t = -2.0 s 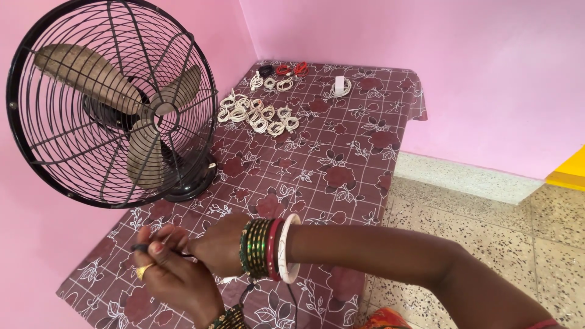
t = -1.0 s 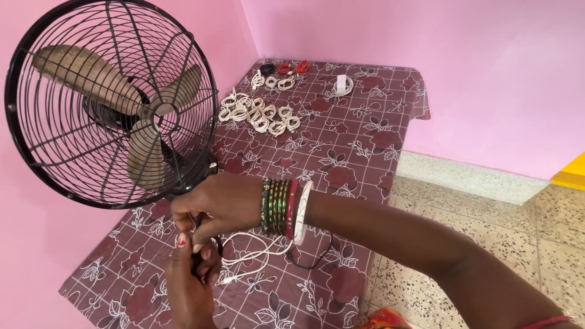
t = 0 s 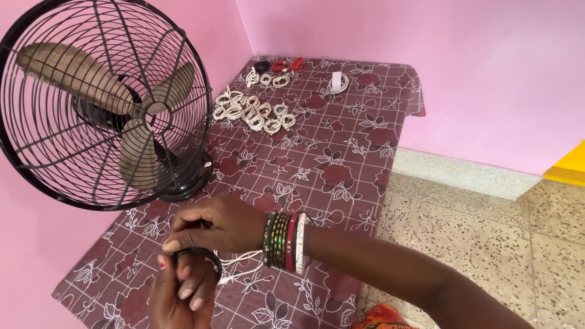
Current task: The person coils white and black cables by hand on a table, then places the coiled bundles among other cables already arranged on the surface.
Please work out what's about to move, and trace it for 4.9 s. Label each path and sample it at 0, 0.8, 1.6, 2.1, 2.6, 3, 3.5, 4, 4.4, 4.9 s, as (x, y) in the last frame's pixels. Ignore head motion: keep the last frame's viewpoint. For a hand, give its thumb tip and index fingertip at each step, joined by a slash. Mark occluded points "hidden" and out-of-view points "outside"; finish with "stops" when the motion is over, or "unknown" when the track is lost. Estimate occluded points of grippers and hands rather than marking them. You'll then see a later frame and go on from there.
black USB cable: (195, 260) (173, 253) (155, 261) (160, 266) (164, 271) (191, 240) (211, 267) (253, 254) (206, 239) (200, 243)
left hand: (154, 255)/(183, 270) (138, 263)/(153, 245) (123, 269)/(132, 247) (123, 268)/(136, 250) (136, 264)/(148, 248) (194, 241)/(209, 238) (203, 251)/(220, 252) (226, 239)/(238, 261) (181, 247)/(202, 255) (170, 255)/(190, 257)
right hand: (174, 247)/(176, 245) (188, 233)/(196, 249) (195, 267)/(205, 268) (208, 271)/(205, 259) (211, 283)/(205, 255) (209, 266)/(225, 252) (191, 254)/(208, 240) (213, 215)/(240, 231) (211, 217)/(216, 233) (220, 231)/(221, 236)

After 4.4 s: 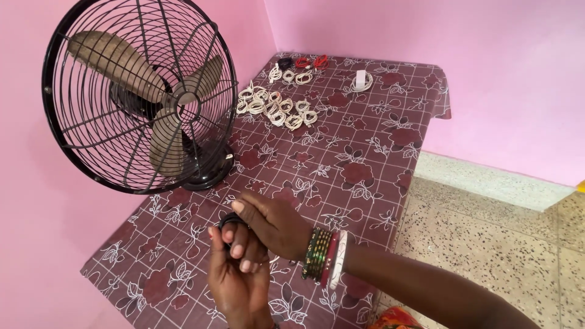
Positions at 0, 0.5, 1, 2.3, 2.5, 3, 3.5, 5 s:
black USB cable: (232, 227) (227, 230) (222, 237) (245, 224) (255, 234) (260, 230) (224, 233) (245, 222)
left hand: (208, 232)/(228, 242) (198, 239)/(217, 242) (188, 239)/(204, 232) (231, 220)/(252, 215) (231, 224)/(261, 231) (225, 233)/(247, 250) (186, 241)/(207, 251) (246, 223)/(256, 220)
right hand: (239, 206)/(242, 222) (246, 220)/(246, 225) (251, 227)/(255, 234) (248, 231)/(259, 226) (249, 219)/(258, 213) (254, 203)/(253, 210) (253, 230)/(265, 234) (253, 244)/(244, 244)

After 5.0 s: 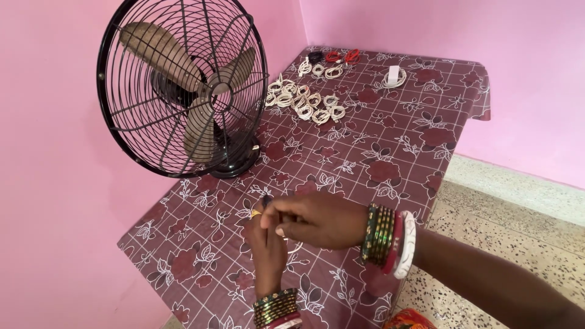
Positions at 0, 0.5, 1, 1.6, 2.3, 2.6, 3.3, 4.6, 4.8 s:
black USB cable: (271, 208) (289, 223) (292, 230) (292, 230) (294, 208) (292, 210) (291, 210) (283, 211) (284, 213)
left hand: (270, 209)/(280, 208) (271, 211)/(288, 232) (266, 210)/(282, 230) (265, 207)/(292, 224) (280, 205)/(299, 205) (274, 207)/(291, 212) (276, 203)/(289, 212) (272, 207)/(283, 211) (274, 209)/(283, 208)
right hand: (278, 229)/(270, 229) (282, 187)/(276, 183) (277, 205)/(270, 205) (274, 212)/(283, 205) (290, 177)/(293, 177) (295, 172)/(296, 175) (296, 184)/(295, 175) (292, 193)/(284, 191) (295, 195)/(288, 199)

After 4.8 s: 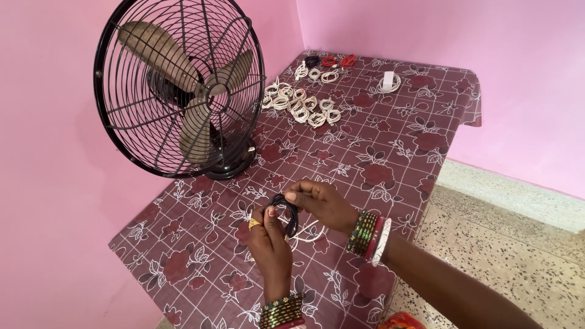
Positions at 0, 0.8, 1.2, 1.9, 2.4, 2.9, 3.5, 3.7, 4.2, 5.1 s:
left hand: (270, 210)/(279, 210) (281, 208)/(286, 199) (268, 208)/(272, 202) (280, 207)/(280, 198) (275, 207)/(279, 207) (252, 208)/(267, 204) (253, 209)/(252, 204) (253, 210)/(254, 199) (275, 209)/(272, 201) (263, 213)/(263, 208)
right hand: (291, 196)/(284, 201) (297, 194)/(285, 209) (287, 218)/(276, 197) (293, 191)/(292, 185) (289, 203)/(281, 188) (285, 220)/(283, 211) (291, 214)/(283, 203) (292, 211)/(283, 202) (294, 204)/(285, 193) (294, 207)/(283, 198)

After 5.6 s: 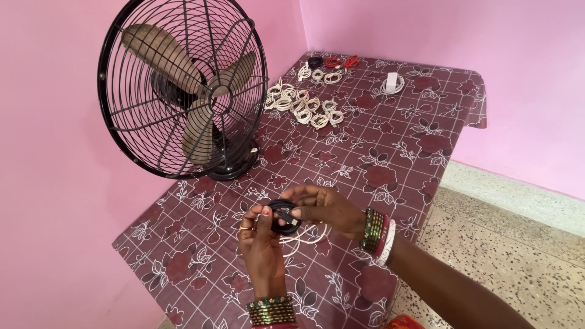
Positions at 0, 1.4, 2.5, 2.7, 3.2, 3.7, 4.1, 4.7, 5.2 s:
black USB cable: (283, 217) (292, 221) (292, 222) (298, 203) (301, 200) (299, 205) (297, 205) (300, 221) (296, 220)
left hand: (264, 212)/(263, 208) (292, 213)/(289, 202) (295, 212)/(289, 205) (303, 218)/(294, 201) (305, 214)/(294, 194) (293, 209)/(294, 200) (290, 206)/(294, 201) (294, 205)/(299, 211) (277, 207)/(292, 212)
right hand: (295, 212)/(285, 197) (300, 203)/(297, 201) (307, 212)/(298, 205) (311, 197)/(304, 191) (319, 189)/(309, 186) (317, 208)/(314, 200) (315, 206)/(307, 196) (309, 208)/(302, 197) (306, 199)/(296, 196)

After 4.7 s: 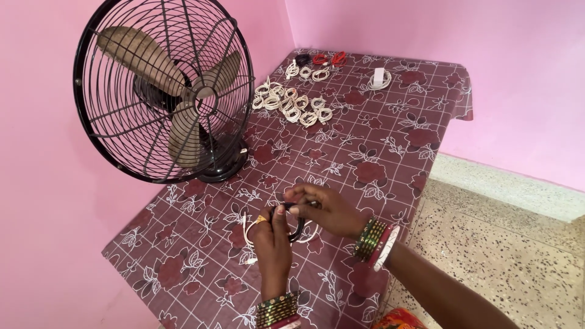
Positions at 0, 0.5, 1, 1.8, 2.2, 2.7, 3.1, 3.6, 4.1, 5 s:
black USB cable: (286, 222) (282, 222) (273, 219) (270, 217) (268, 212) (274, 220) (268, 214) (274, 213) (280, 219) (281, 221)
left hand: (279, 207)/(286, 212) (262, 209)/(278, 214) (254, 210)/(271, 212) (260, 210)/(266, 205) (249, 214)/(256, 202) (263, 207)/(272, 210) (248, 213)/(267, 213) (265, 206)/(273, 207) (259, 209)/(271, 226) (267, 210)/(272, 216)
right hand: (294, 209)/(288, 198) (290, 200)/(281, 197) (277, 213)/(275, 205) (277, 223)/(273, 199) (283, 206)/(278, 208) (281, 212)/(278, 213) (283, 204)/(278, 205) (287, 204)/(280, 205) (284, 211)/(278, 210) (284, 211)/(280, 207)

